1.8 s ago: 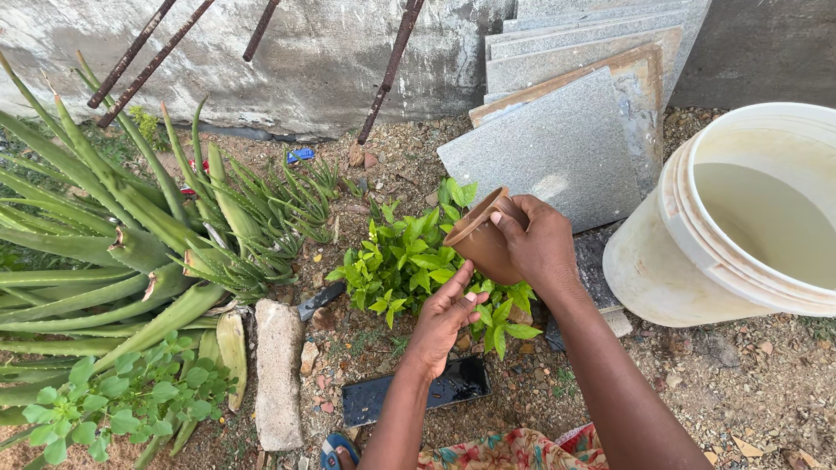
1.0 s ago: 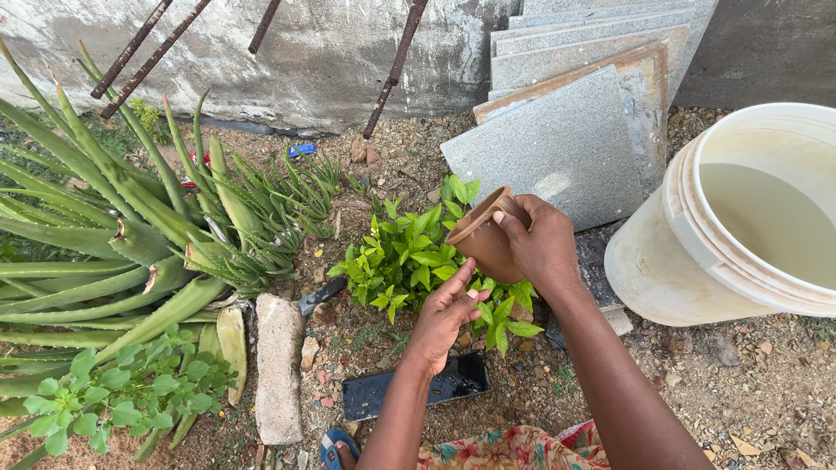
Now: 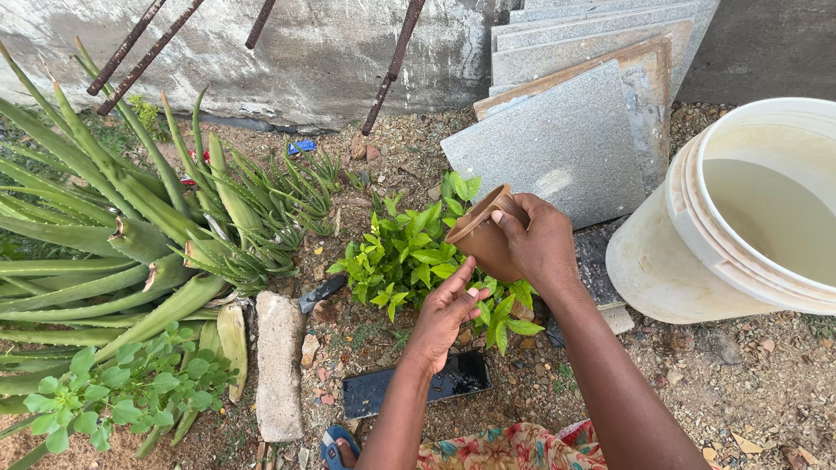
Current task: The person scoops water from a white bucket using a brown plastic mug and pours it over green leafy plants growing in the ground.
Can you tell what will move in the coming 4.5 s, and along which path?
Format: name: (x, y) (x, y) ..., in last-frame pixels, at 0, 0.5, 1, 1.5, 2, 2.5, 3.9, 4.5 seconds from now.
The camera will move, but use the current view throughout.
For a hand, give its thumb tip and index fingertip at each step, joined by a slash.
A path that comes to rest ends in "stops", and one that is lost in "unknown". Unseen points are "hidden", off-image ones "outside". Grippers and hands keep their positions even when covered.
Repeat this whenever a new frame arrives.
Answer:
brown plastic mug: (489, 236) (491, 234) (518, 231) (543, 232) (527, 231) (521, 229) (510, 233) (507, 236)
left hand: (475, 289)/(471, 258) (477, 288)/(474, 256) (486, 288)/(484, 253) (440, 276)/(445, 261) (429, 276)/(434, 263) (429, 276)/(437, 263) (431, 275)/(439, 262) (441, 273)/(443, 252)
right hand: (497, 213)/(508, 202) (497, 210)/(508, 200) (533, 201)/(538, 193) (556, 203)/(560, 196) (542, 200)/(547, 192) (532, 200)/(539, 191) (523, 203)/(527, 192) (519, 206)/(522, 194)

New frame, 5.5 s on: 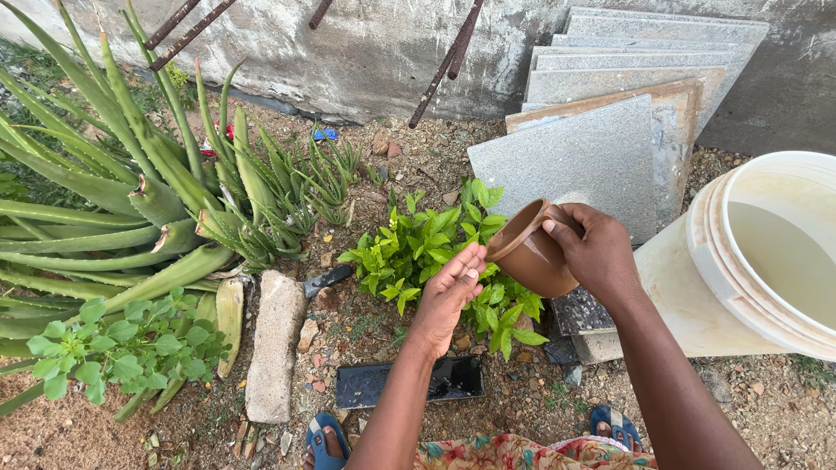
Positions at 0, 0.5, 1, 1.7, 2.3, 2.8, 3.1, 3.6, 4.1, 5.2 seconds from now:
brown plastic mug: (533, 251) (610, 210) (819, 265) (750, 282) (810, 222) (568, 222) (527, 227) (491, 233) (494, 233) (511, 221)
left hand: (473, 272)/(474, 245) (462, 270)/(466, 257) (448, 275)/(453, 267) (459, 282)/(465, 275) (472, 278)/(477, 270) (517, 283)/(496, 240) (501, 275)/(480, 231) (448, 259)/(473, 238) (447, 254)/(479, 239) (474, 258)/(464, 224)
right hand: (547, 224)/(552, 215) (681, 183)/(675, 172) outside (768, 283)/(778, 277) outside (624, 234)/(619, 227) (571, 258)/(563, 250) (542, 268)/(542, 256) (520, 269)/(540, 216) (561, 238)/(560, 201)

